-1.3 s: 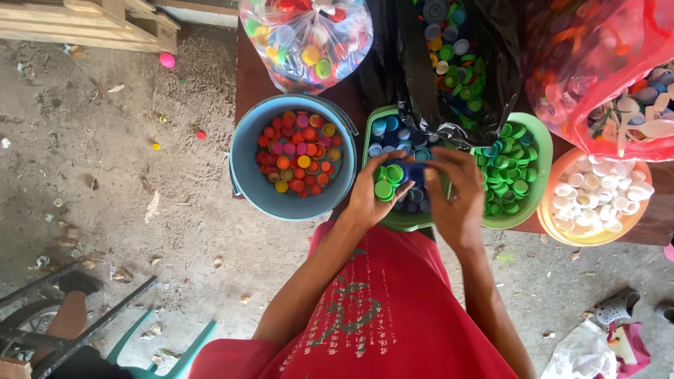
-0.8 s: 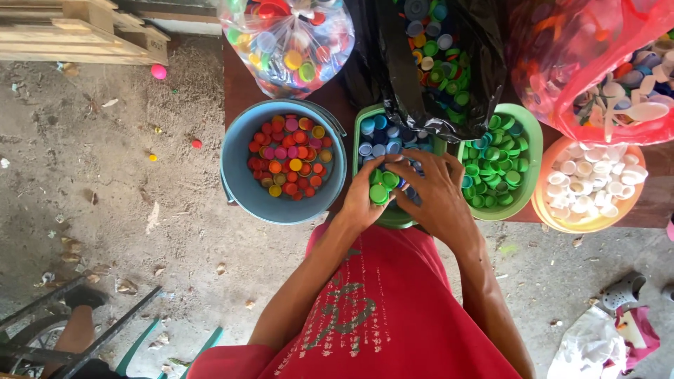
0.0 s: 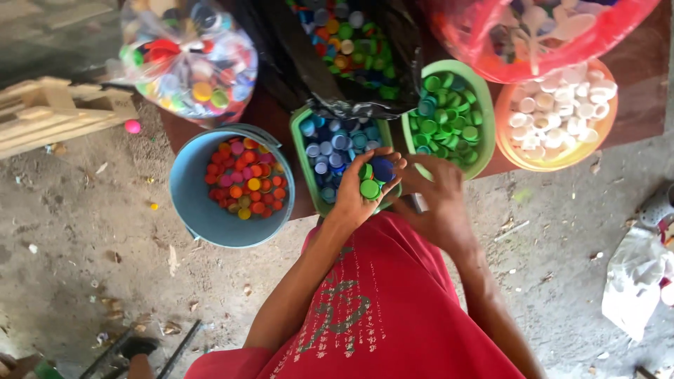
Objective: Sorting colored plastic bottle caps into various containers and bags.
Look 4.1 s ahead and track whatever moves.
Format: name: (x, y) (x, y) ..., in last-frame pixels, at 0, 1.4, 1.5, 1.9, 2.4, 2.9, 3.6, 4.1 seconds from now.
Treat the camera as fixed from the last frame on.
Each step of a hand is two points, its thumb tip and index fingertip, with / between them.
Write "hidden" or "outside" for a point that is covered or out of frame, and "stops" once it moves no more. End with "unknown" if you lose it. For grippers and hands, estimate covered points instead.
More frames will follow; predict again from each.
handful of mixed bottle caps: (371, 183) (382, 174) (381, 174) (385, 166) (377, 163) (372, 162) (360, 163) (351, 165)
dark blue bottle cap: (383, 168) (379, 138) (349, 154) hidden hidden hidden hidden hidden
orange bottle cap: hidden (387, 183) (387, 184) (390, 180) (382, 172) (380, 171) hidden hidden
green bottle cap: hidden hidden hidden hidden (369, 161) (366, 161) (313, 166) hidden
left hand: (370, 153)/(387, 153) (365, 154)/(383, 143) (364, 155)/(382, 143) (371, 148)/(389, 141) (363, 145)/(380, 135) (359, 145)/(375, 136) (344, 154)/(351, 141) (336, 153)/(350, 142)
right hand: (393, 200)/(397, 172) (394, 162)/(389, 121) (390, 162)/(381, 125) (396, 179)/(391, 171) (392, 186)/(381, 166) (384, 183)/(377, 162) (319, 175)/(308, 157) (422, 144)/(432, 107)

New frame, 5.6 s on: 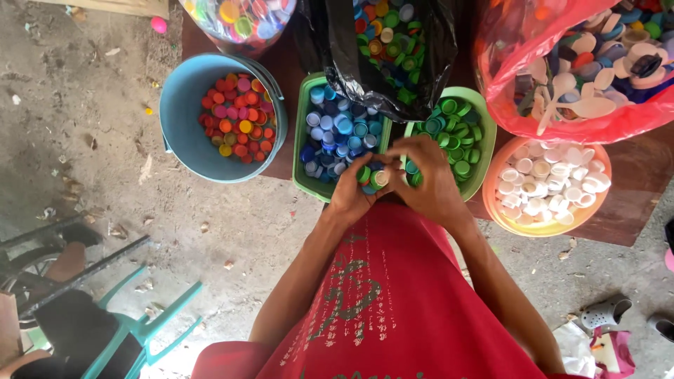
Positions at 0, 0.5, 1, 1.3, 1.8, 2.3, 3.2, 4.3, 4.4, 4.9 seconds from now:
handful of mixed bottle caps: (370, 179) (375, 180) (375, 182) (379, 181) (385, 182) (373, 185) (376, 194) (363, 190) (360, 197) hidden
small orange bottle cap: hidden hidden hidden hidden hidden (370, 184) (370, 194) (360, 188) (358, 192) (243, 154)
light blue bottle cap: hidden hidden hidden hidden hidden hidden (372, 204) (362, 199) (361, 202) (331, 190)
left hand: (368, 152)/(386, 156) (375, 156)/(392, 163) (376, 158)/(393, 165) (379, 158)/(395, 168) (384, 159)/(400, 169) (373, 155)/(390, 164) (369, 166)/(394, 177) (360, 163)/(384, 174) (358, 165)/(383, 176) (314, 155)/(342, 154)
right hand: (389, 172)/(390, 153) (394, 190)/(399, 168) (392, 193)/(399, 170) (511, 199)/(518, 184) (409, 198)/(417, 178) (384, 189)/(393, 169) (428, 189)/(431, 180) (394, 204)/(386, 185) (367, 208)/(361, 192) (273, 164)/(268, 130)

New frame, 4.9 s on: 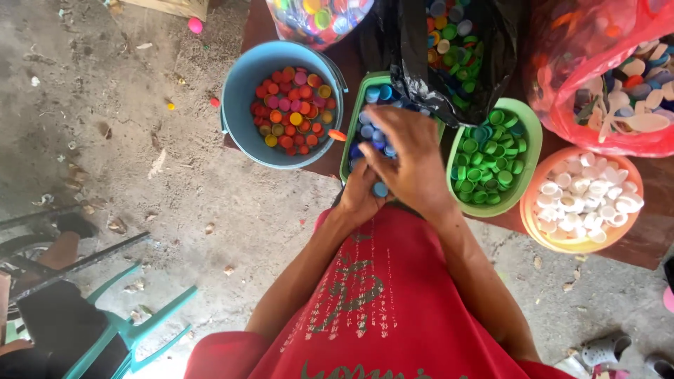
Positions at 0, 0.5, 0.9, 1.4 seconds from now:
light blue bottle cap: (380, 189) (382, 181) (374, 176) hidden
left hand: (368, 154)/(394, 156) (371, 141)/(399, 143) (363, 141)/(394, 142) (343, 127)/(377, 89)
right hand: (362, 148)/(369, 114) (423, 179)/(426, 161) (434, 196)/(439, 181) (442, 201)/(445, 189)

